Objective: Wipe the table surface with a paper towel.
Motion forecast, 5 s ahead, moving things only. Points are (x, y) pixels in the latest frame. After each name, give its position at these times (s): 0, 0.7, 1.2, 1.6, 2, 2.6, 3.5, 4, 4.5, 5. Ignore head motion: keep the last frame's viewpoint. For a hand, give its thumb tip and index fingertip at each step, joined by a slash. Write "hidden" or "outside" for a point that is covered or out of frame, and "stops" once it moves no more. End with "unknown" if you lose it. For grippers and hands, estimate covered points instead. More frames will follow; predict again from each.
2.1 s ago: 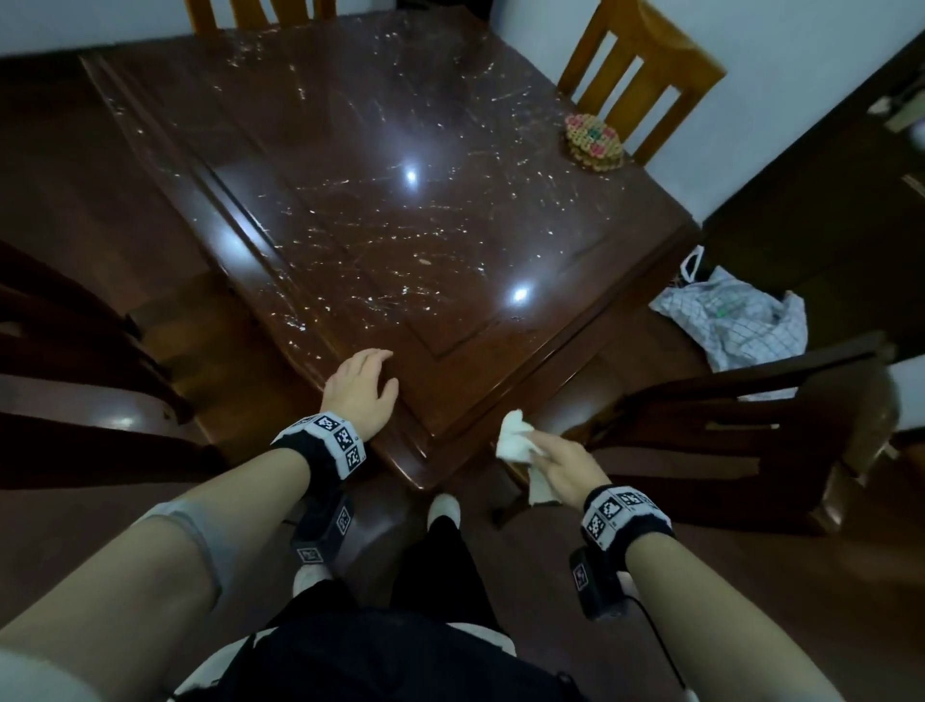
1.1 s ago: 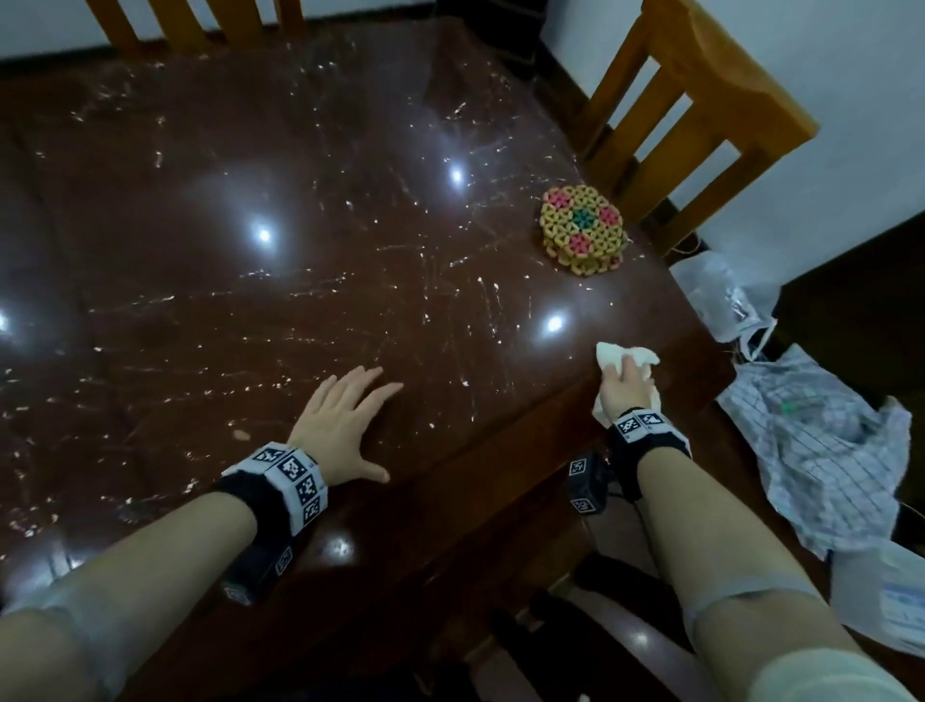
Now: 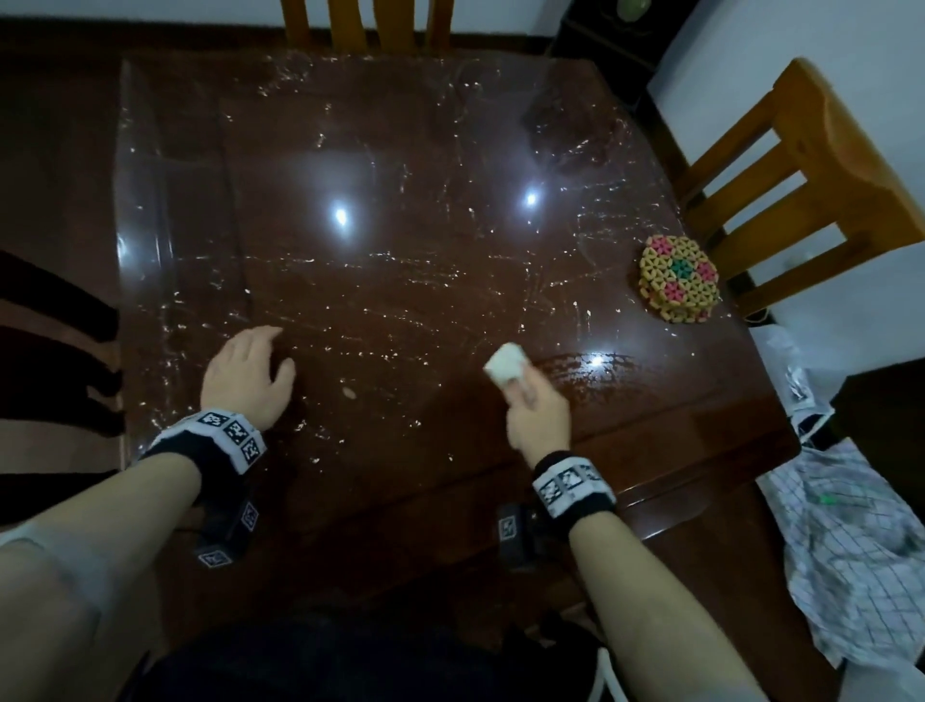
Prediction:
white paper towel: (506, 365) (374, 368) (344, 395) (437, 325) (388, 273) (281, 409) (419, 290) (357, 349) (360, 346) (336, 373)
left hand: (287, 357)/(273, 327) (127, 419)/(112, 419) (114, 428)/(127, 436) (117, 382)/(132, 392) (126, 368)/(142, 381) (125, 369)/(136, 392) (123, 372)/(140, 397) (122, 371)/(139, 393) (121, 370)/(136, 397) (119, 370)/(132, 395)
right hand: (513, 380)/(511, 363) (341, 397)/(332, 368) (367, 375)/(363, 355) (439, 297)/(450, 275) (373, 285)/(371, 261) (293, 404)/(257, 392) (414, 286)/(422, 264) (318, 358)/(326, 334) (362, 319)/(380, 272) (330, 372)/(324, 354)

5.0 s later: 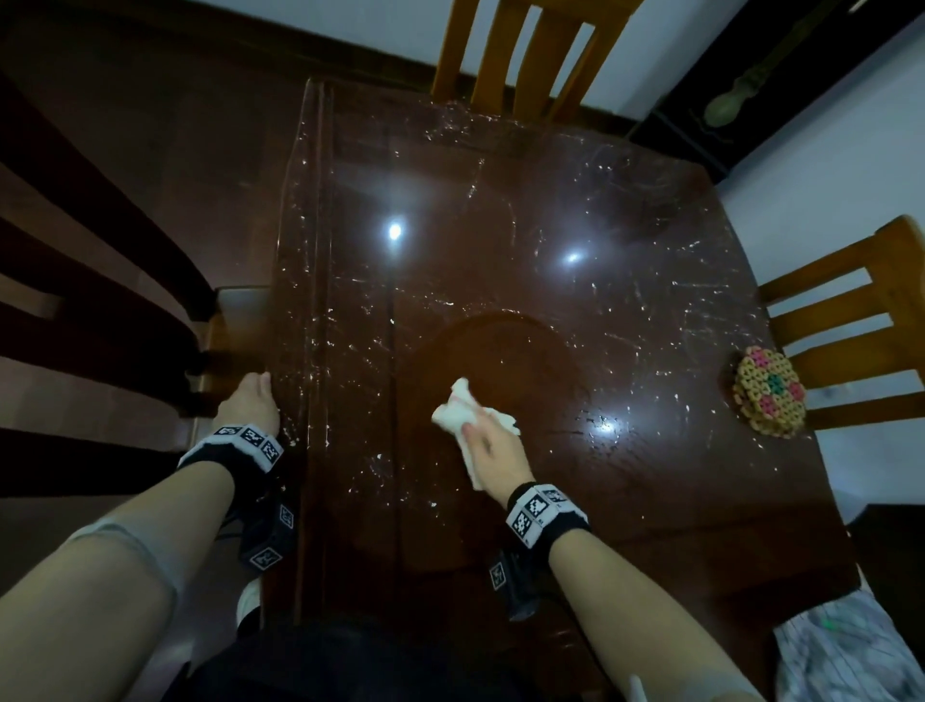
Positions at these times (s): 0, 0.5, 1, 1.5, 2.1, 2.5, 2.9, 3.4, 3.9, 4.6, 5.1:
white paper towel: (468, 423) (628, 406) (548, 335) (433, 342) (521, 430) (445, 439) (620, 544) (414, 490) (501, 426) (459, 291) (373, 398)
left hand: (265, 372)/(262, 397) (264, 344)/(256, 362) (270, 344)/(259, 348) (270, 341)/(260, 350) (260, 364)/(248, 416) (220, 423)/(214, 452) (246, 449)/(245, 473) (249, 453)/(263, 487) (252, 424)/(261, 429) (263, 360)/(267, 356) (265, 359)/(266, 355)
right hand: (466, 421)/(457, 400) (631, 399)/(648, 395) (529, 333)/(536, 314) (436, 346)/(425, 325) (504, 429)/(509, 399) (456, 452)/(449, 420) (606, 533)/(622, 508) (391, 504)/(387, 463) (500, 423)/(508, 405) (443, 285)/(442, 266) (365, 405)/(345, 389)

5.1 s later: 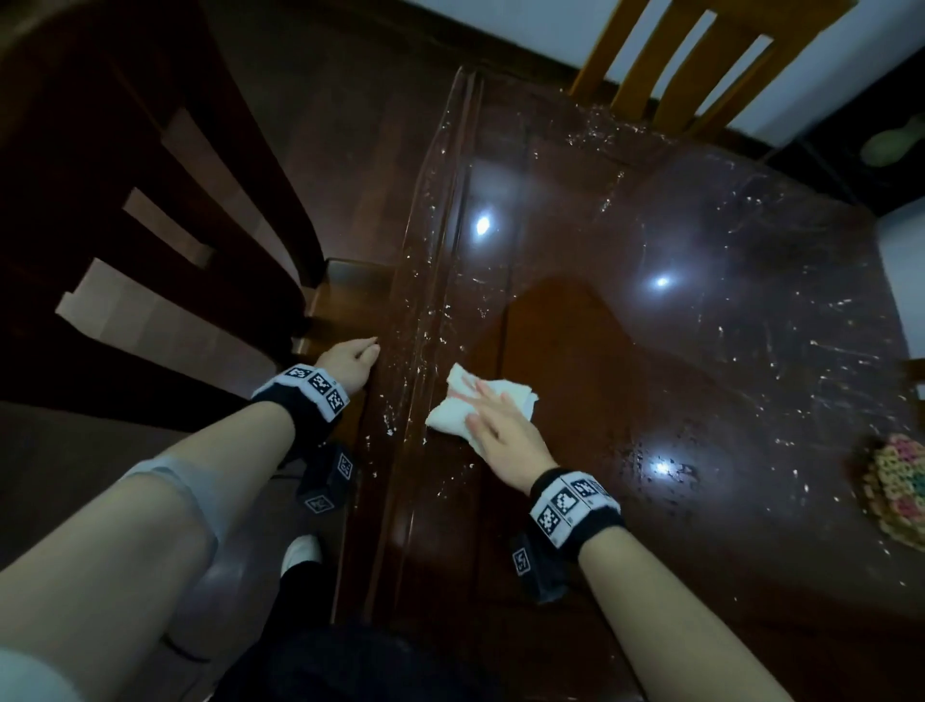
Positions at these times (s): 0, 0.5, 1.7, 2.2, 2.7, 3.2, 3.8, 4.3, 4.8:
white paper towel: (477, 405) (598, 342) (444, 422) (481, 495) (508, 438) (421, 574) (527, 626) (494, 561) (391, 661)
left hand: (376, 342)/(374, 337) (388, 316)/(387, 296) (364, 365)/(348, 353) (332, 412)/(324, 393) (316, 421)/(307, 406) (357, 432)/(345, 418) (361, 451)/(345, 434) (353, 456)/(334, 438) (365, 485)/(332, 496)
right hand: (469, 411)/(450, 389) (582, 333)/(587, 311) (425, 437)/(407, 412) (485, 482)/(473, 459) (502, 433)/(495, 430) (409, 589)/(397, 561) (536, 612)/(519, 594) (484, 565)/(482, 522) (377, 673)/(380, 629)

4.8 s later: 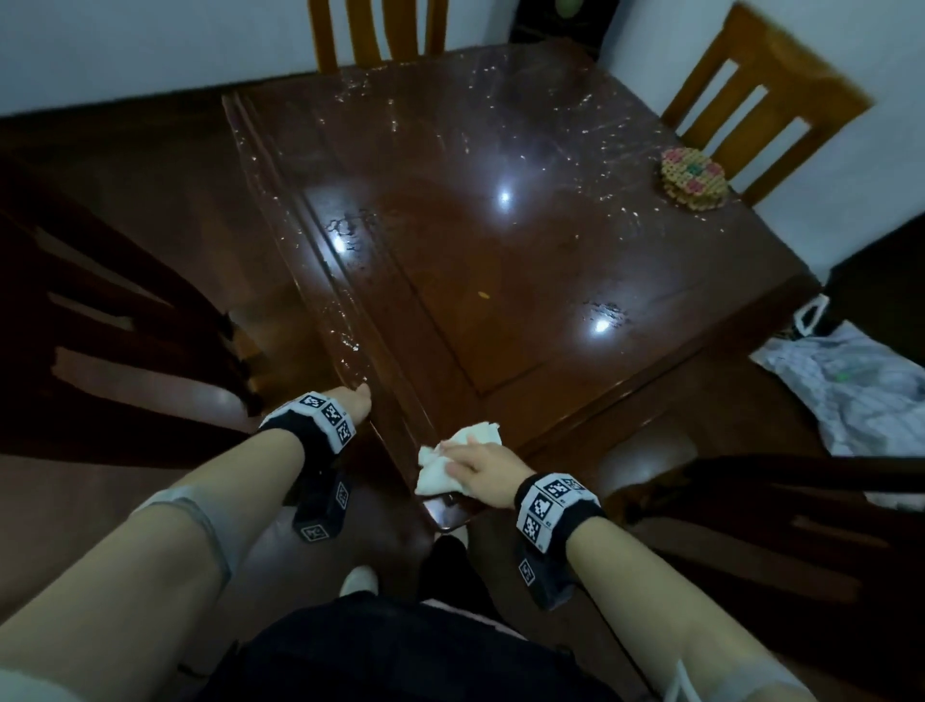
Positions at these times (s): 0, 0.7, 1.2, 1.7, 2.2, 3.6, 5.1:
white paper towel: (454, 457) (522, 461) (488, 368) (425, 261) (309, 190) (428, 445) (527, 491)
left hand: (362, 384)/(349, 416) (359, 407)/(351, 417) (320, 361)/(314, 371) (300, 303)/(294, 305) (283, 264)/(293, 271) (332, 398)/(334, 392) (360, 384)/(368, 378)
right hand: (449, 464)/(436, 452) (531, 445)/(521, 431) (472, 371)/(462, 354) (412, 263)/(404, 256) (296, 198)/(286, 190) (424, 449)/(416, 420) (527, 506)/(525, 479)

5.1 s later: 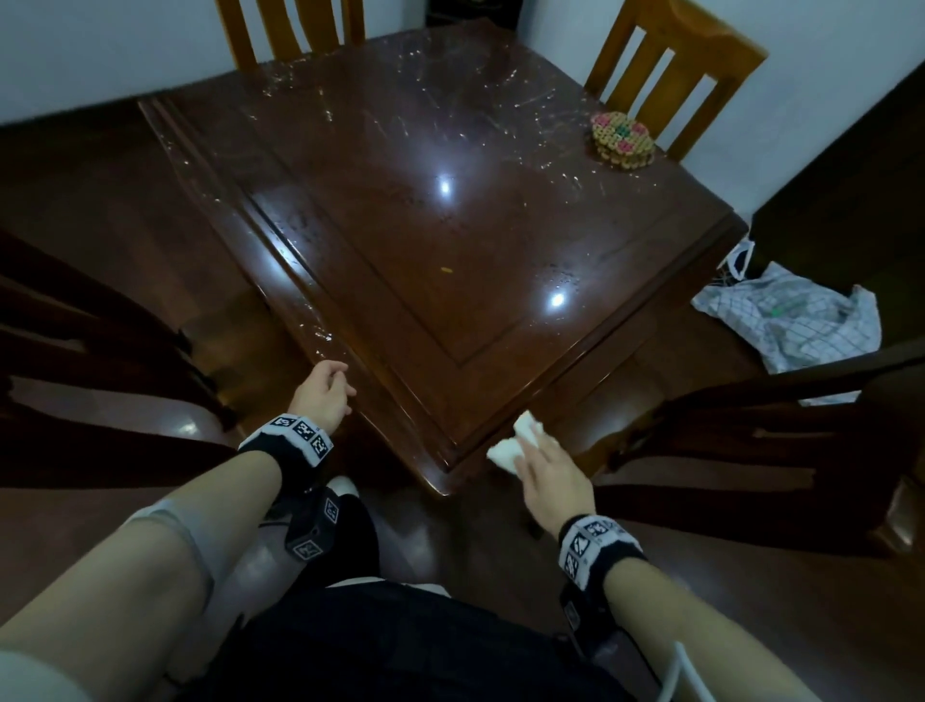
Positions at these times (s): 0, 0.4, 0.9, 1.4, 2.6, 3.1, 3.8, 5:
white paper towel: (517, 444) (474, 466) (389, 442) (380, 437) (368, 333) (360, 332) (359, 321) (194, 145)
left hand: (340, 370)/(347, 364) (319, 389)/(325, 383) (299, 412)/(305, 405) (310, 346)/(323, 353) (364, 280)/(369, 306) (343, 250)/(352, 280) (325, 254)/(326, 290) (198, 155)/(201, 154)
right hand: (520, 458)/(514, 434) (471, 477)/(469, 449) (386, 450)/(376, 434) (384, 390)/(379, 393) (384, 287)/(371, 286) (409, 294)/(389, 313) (401, 301)/(393, 299) (398, 191)/(398, 180)

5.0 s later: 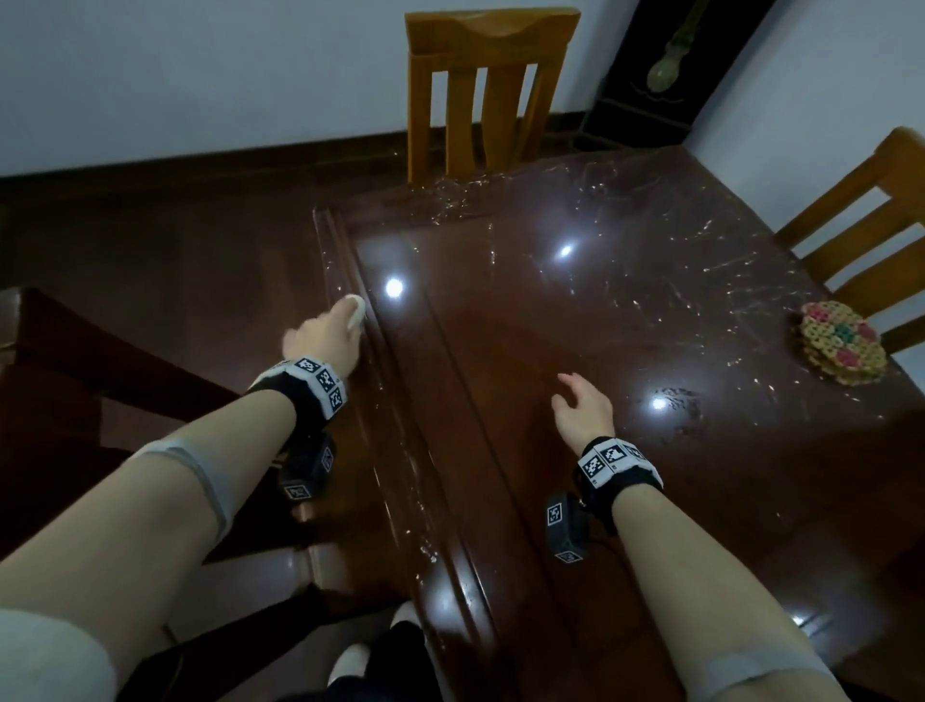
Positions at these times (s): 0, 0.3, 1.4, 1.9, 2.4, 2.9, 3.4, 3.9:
white paper towel: (354, 310) (358, 332) (375, 404) (403, 504) (445, 631) outside outside outside
left hand: (354, 324)/(357, 316) (389, 365)/(368, 350) (392, 420)/(387, 408) (422, 528)/(419, 497) (462, 654)/(462, 639) outside outside outside
right hand: (556, 393)/(558, 371) (522, 403)/(540, 373) (532, 413)/(549, 381) (571, 529)/(580, 492) (590, 599)/(591, 554) outside/(626, 654) outside/(645, 677) outside/(625, 691)

